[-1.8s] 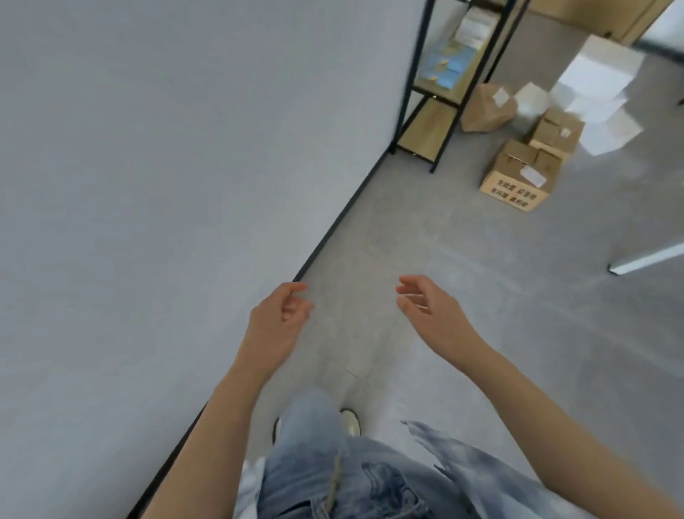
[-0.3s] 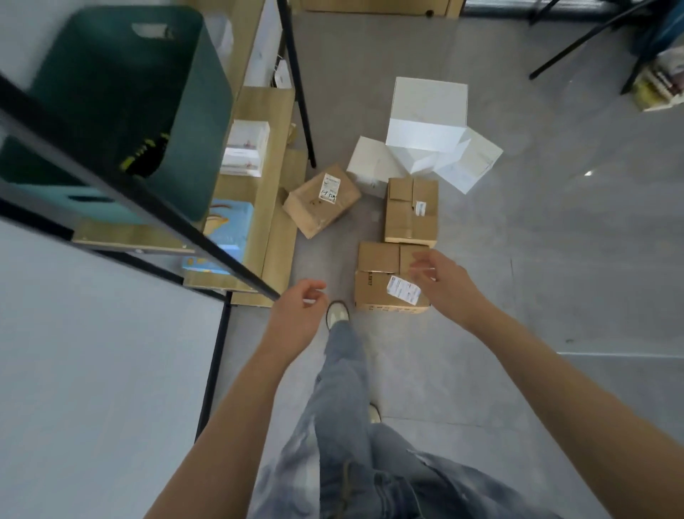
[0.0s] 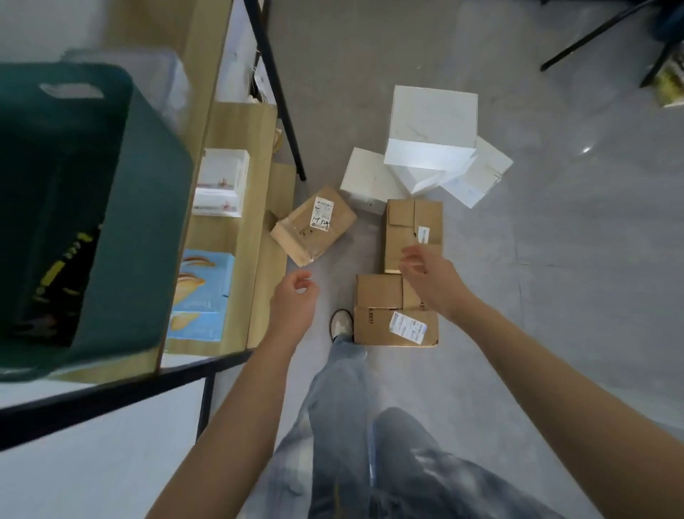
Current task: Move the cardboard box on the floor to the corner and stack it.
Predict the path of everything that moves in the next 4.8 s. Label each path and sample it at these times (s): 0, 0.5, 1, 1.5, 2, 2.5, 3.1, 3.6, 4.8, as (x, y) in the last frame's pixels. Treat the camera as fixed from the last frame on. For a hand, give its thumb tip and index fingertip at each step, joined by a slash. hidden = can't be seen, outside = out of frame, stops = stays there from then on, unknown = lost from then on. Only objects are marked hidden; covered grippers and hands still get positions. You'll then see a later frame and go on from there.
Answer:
worn cardboard box with handwritten label: (314, 227) (314, 227) (313, 225) (315, 224) (337, 200) (368, 198) (318, 393) outside outside
left hand: (313, 281)/(313, 272) (305, 220)/(302, 216) (303, 243)/(286, 250) (306, 241)/(293, 239) (311, 226)/(299, 222) (332, 257)/(312, 252) outside outside unknown
right hand: (400, 260)/(401, 248) (365, 188)/(365, 187) (342, 208)/(351, 205) (348, 207)/(352, 208) (381, 185)/(393, 183) (452, 172)/(449, 162) (398, 344)/(393, 308) outside outside

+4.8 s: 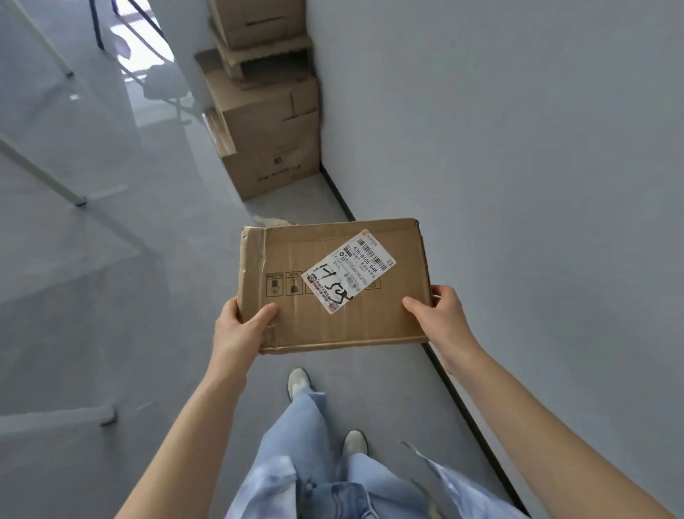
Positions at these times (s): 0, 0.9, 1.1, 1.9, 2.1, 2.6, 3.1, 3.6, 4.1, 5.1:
worn cardboard box with handwritten label: (335, 286) (226, 1) outside outside outside outside outside outside outside outside
left hand: (272, 303)/(261, 296) (200, 51)/(195, 60) (194, 9)/(188, 18) outside outside outside outside outside outside outside
right hand: (405, 293)/(421, 285) (283, 20)/(297, 22) outside outside outside outside outside outside outside outside

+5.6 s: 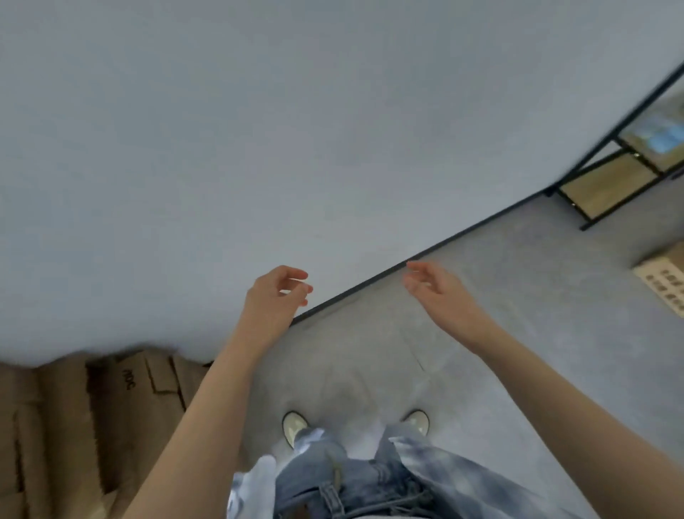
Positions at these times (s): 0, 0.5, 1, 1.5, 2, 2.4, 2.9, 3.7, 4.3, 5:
cardboard box printed 5.5X17: (665, 278) (665, 278) (665, 278) (665, 278) (665, 278) (673, 281) outside outside outside outside
left hand: (303, 285)/(309, 278) (587, 261)/(593, 258) outside outside outside (682, 250)/(665, 247) outside outside outside outside
right hand: (406, 277)/(404, 263) outside outside outside outside outside outside outside outside outside

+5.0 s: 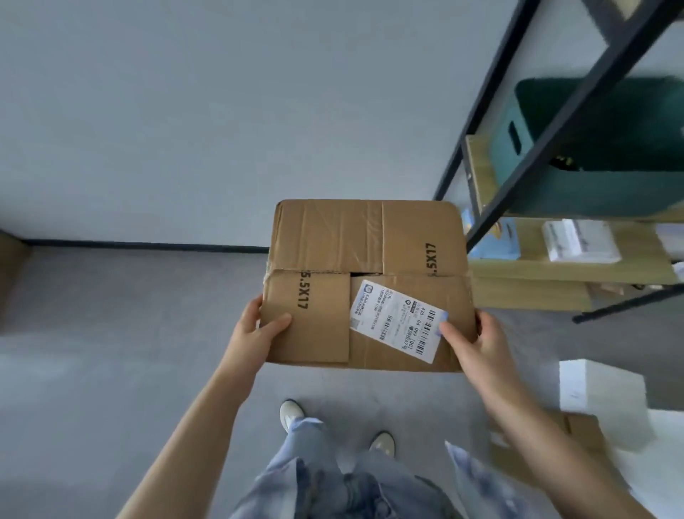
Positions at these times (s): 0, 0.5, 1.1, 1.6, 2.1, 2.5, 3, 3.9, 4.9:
cardboard box printed 5.5X17: (367, 285) (140, 248) outside outside outside (10, 265) (33, 275) (14, 264) (23, 259)
left hand: (288, 315)/(277, 295) (55, 305)/(42, 295) outside outside outside outside (25, 302)/(18, 308) (3, 291)/(3, 302) outside
right hand: (437, 324)/(452, 314) (205, 247)/(215, 236) (21, 161)/(35, 152) outside outside (30, 243)/(35, 236) (48, 255)/(69, 251) (38, 244)/(45, 246) outside

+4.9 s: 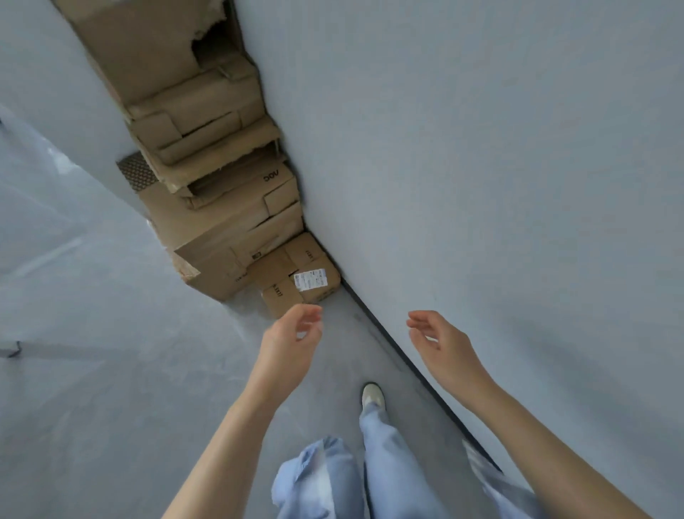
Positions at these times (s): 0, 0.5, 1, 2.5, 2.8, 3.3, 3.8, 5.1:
left hand: (316, 324)/(324, 314) (417, 479)/(431, 476) outside unknown
right hand: (412, 332)/(407, 317) outside outside unknown

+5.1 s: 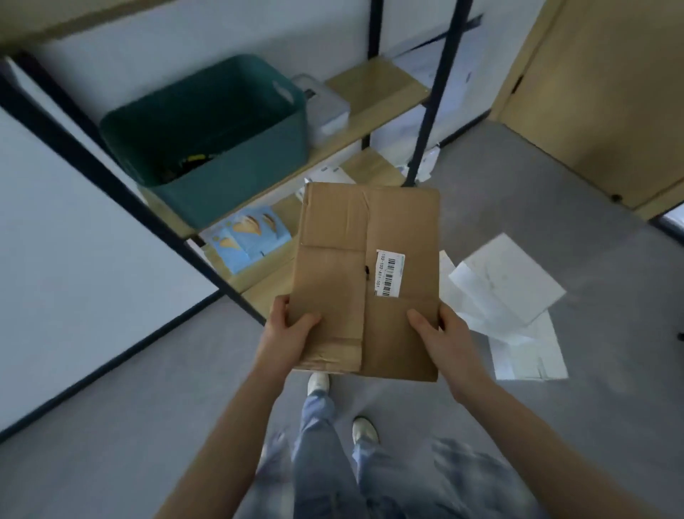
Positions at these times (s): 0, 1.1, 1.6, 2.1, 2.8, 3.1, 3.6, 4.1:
plain cardboard box with small barcode sticker: (367, 280) outside outside outside outside outside outside outside
left hand: (317, 309)/(303, 300) outside outside outside outside outside outside outside
right hand: (409, 307)/(417, 294) outside outside outside outside outside outside outside

